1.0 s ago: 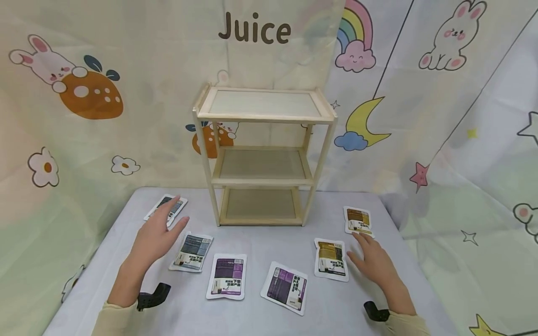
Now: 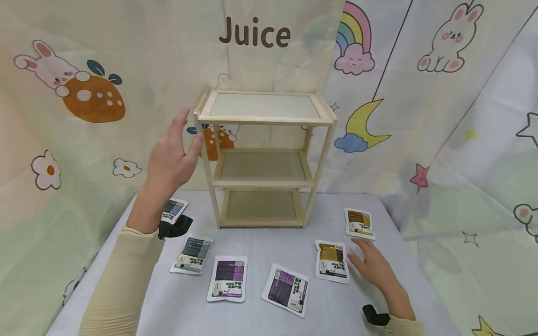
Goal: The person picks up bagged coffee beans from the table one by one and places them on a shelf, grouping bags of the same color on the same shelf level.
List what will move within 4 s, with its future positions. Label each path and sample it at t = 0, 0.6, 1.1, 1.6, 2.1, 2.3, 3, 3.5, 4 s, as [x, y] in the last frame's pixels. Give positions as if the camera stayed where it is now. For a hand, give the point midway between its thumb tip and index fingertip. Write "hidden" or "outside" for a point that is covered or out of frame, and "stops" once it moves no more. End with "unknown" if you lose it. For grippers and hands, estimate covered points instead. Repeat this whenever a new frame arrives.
yellow-label coffee bag: [360, 223] [360, 223] [360, 223] [358, 222] [357, 221] [357, 222] [351, 215] [351, 194] [370, 152]
left hand: [193, 120] [205, 94] [202, 97] [201, 100] [203, 103] stops
right hand: [354, 249] [353, 239] [355, 218] [357, 212] [356, 218] [354, 219] [351, 211] [349, 190] [368, 147]

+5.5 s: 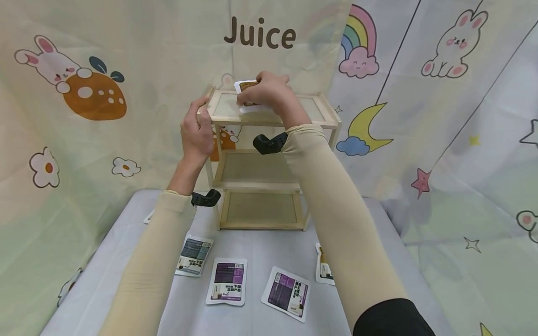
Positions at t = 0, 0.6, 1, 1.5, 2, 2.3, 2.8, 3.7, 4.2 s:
yellow-label coffee bag: [255, 96] [243, 101] [239, 103] stops
right hand: [250, 93] [237, 94] [234, 98] [230, 99] [227, 98] [230, 94] [264, 107] [343, 200] [341, 247]

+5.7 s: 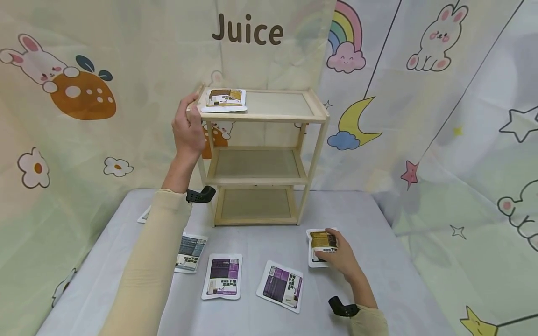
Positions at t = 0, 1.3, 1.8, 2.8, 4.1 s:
yellow-label coffee bag: [324, 247] [338, 151] [318, 111] [292, 90] [286, 100]
right hand: [323, 241] [337, 146] [316, 102] [288, 80] [280, 93]

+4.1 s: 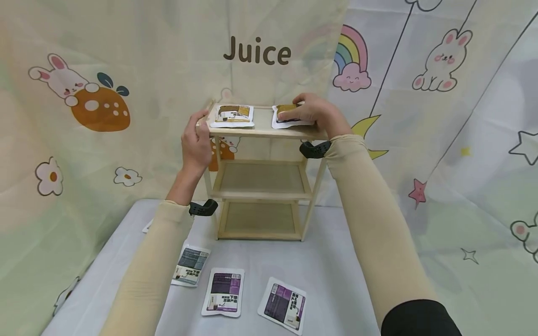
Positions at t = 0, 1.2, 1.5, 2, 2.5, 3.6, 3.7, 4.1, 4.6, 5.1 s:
purple-label coffee bag: [283, 305] [283, 305] [283, 305] [283, 305] [283, 305] [283, 302] [284, 297] [289, 286] [287, 287] [283, 278]
right hand: [287, 109] [297, 111] [304, 111] [307, 161] [300, 225] [278, 298] [280, 293] [288, 275] [286, 273] [280, 270]

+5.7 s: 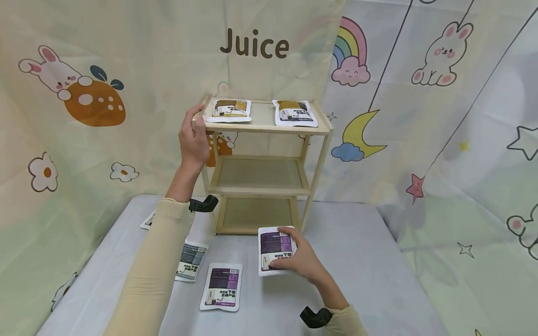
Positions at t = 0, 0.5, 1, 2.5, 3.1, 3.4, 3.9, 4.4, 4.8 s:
purple-label coffee bag: [277, 250] [273, 235] [264, 207] [239, 170] [236, 171] stops
right hand: [277, 247] [272, 231] [263, 202] [237, 163] [235, 168] [235, 170] [234, 171] [234, 170] [239, 171]

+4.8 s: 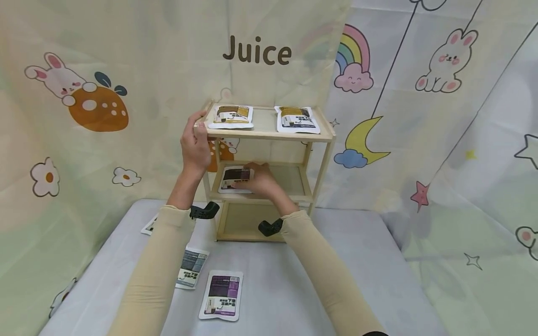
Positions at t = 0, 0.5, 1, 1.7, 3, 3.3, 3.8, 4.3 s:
purple-label coffee bag: [222, 295] [222, 295] [222, 295] [222, 295] [229, 286] [239, 275] [257, 253] [274, 221]
right hand: [241, 176] [243, 203] [248, 242] [235, 281] [226, 282] [237, 270] [255, 249] [272, 216]

